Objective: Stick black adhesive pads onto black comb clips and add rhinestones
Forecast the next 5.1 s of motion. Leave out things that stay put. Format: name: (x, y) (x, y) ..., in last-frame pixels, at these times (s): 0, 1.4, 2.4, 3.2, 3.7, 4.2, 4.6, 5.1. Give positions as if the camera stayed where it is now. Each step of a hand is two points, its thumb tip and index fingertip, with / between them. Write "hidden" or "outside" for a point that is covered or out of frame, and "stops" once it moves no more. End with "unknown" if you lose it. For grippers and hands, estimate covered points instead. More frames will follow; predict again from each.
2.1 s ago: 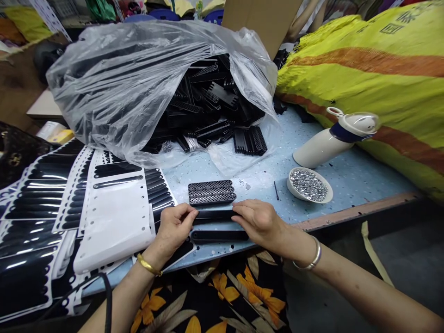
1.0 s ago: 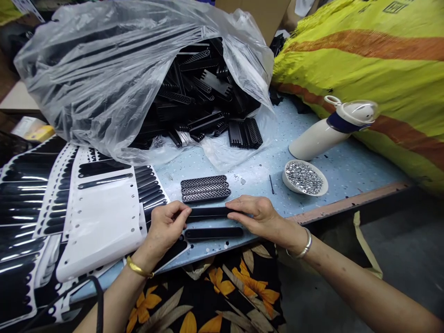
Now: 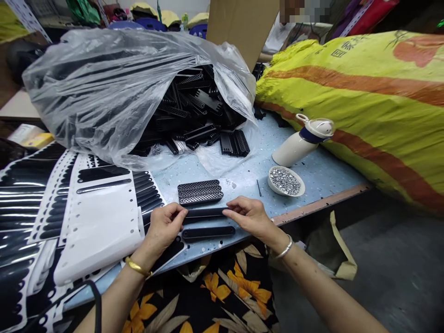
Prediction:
black padded comb clip: (206, 215) (199, 215) (184, 220) (182, 221) (179, 224) (200, 224) (196, 236) (196, 236)
white backing sheet with black pads: (99, 225) (99, 225) (99, 225) (99, 225) (99, 225) (99, 225) (99, 225) (89, 215)
left hand: (187, 210)/(186, 217) (186, 210)/(187, 217) (183, 210)/(185, 220) (183, 210)/(184, 220) (181, 201)/(184, 217) (182, 204)/(187, 215) (185, 220)/(183, 232) (93, 249)/(109, 244)
right hand: (224, 209)/(227, 210) (214, 202)/(221, 212) (192, 210)/(193, 215) (188, 206)/(195, 217) (183, 206)/(195, 218) (231, 194)/(225, 196) (237, 200)/(230, 197) (197, 228)/(186, 223)

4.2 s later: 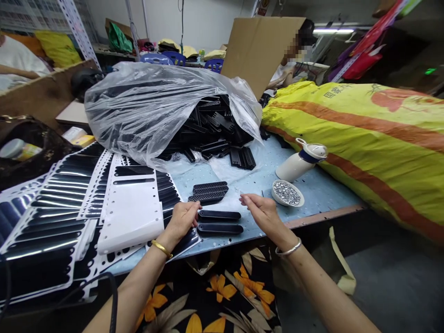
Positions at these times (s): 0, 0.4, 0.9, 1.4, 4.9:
white backing sheet with black pads: (130, 205) (130, 205) (129, 201) (151, 240) (108, 220)
left hand: (202, 202)/(203, 213) (205, 214)/(201, 225) (131, 228)/(141, 228) (134, 247)/(131, 237) unknown
right hand: (243, 197)/(237, 199) (247, 203)/(241, 202) (218, 217)/(210, 212) unknown

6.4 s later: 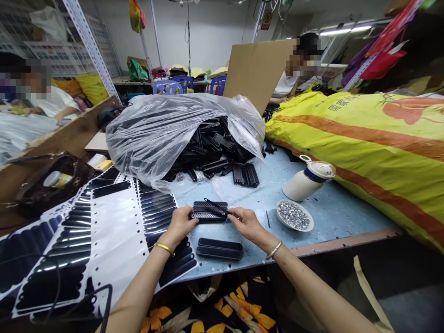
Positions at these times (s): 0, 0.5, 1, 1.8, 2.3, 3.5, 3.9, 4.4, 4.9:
glossy black adhesive pad: (217, 207) (216, 222) (213, 224) stops
black patterned comb clip: (210, 217) (215, 227) (214, 228) stops
left hand: (196, 220)/(196, 218) (199, 228)/(200, 220) (199, 227)/(200, 223) stops
right hand: (228, 216)/(224, 214) (235, 224)/(229, 224) (229, 227)/(223, 224) (228, 227)/(224, 232) (227, 229)/(222, 229) (229, 229)/(225, 233) (228, 228)/(225, 233) (227, 230)/(221, 227) (228, 230)/(222, 225)

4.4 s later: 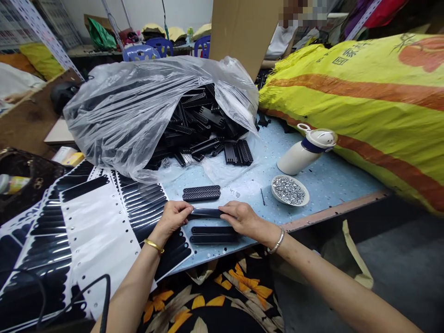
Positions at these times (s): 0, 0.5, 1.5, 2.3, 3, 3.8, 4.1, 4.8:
right hand: (221, 214)/(215, 211) (222, 214)/(216, 209) (224, 211)/(226, 211) (227, 207)/(227, 209) (217, 202)/(226, 210) unknown

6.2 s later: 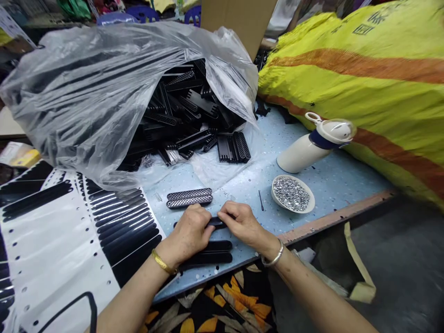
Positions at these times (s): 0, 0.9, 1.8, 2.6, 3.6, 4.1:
glossy black adhesive pad: (215, 222) (212, 222) (213, 221) (204, 224) (201, 223) (189, 222)
black patterned comb clip: (215, 224) (212, 224) (213, 223) (204, 226) (201, 227) (189, 226)
left hand: (211, 226)/(210, 228) (212, 225)/(209, 227) (211, 225)/(209, 227) (199, 226)/(196, 228) (179, 220)/(180, 222) (175, 218)/(176, 228)
right hand: (220, 211)/(225, 222) (215, 218)/(219, 224) (218, 213)/(222, 223) (206, 216)/(215, 224) (218, 212)/(219, 218) (198, 214)/(213, 219)

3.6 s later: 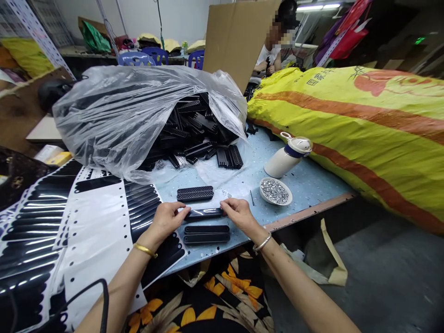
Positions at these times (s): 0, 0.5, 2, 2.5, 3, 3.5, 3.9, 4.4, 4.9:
glossy black adhesive pad: (205, 213) (196, 213) (192, 208) (182, 197) (188, 215) (193, 236) (194, 237) (191, 231) (203, 207)
black patterned comb clip: (205, 216) (196, 216) (192, 209) (183, 197) (188, 215) (193, 236) (194, 237) (191, 231) (203, 208)
left hand: (189, 208)/(188, 212) (185, 208)/(185, 216) (183, 211)/(189, 207) (189, 193)/(195, 190) (192, 217)/(201, 212) (189, 244)/(200, 227) (184, 245)/(196, 231) (186, 239)/(192, 236) (204, 217)/(203, 211)
right hand: (220, 203)/(220, 210) (202, 207)/(214, 212) (193, 212)/(193, 211) (179, 193)/(187, 198) (198, 210)/(197, 197) (198, 223)/(194, 223) (197, 218)/(198, 231) (197, 214)/(198, 228) (206, 196)/(211, 207)

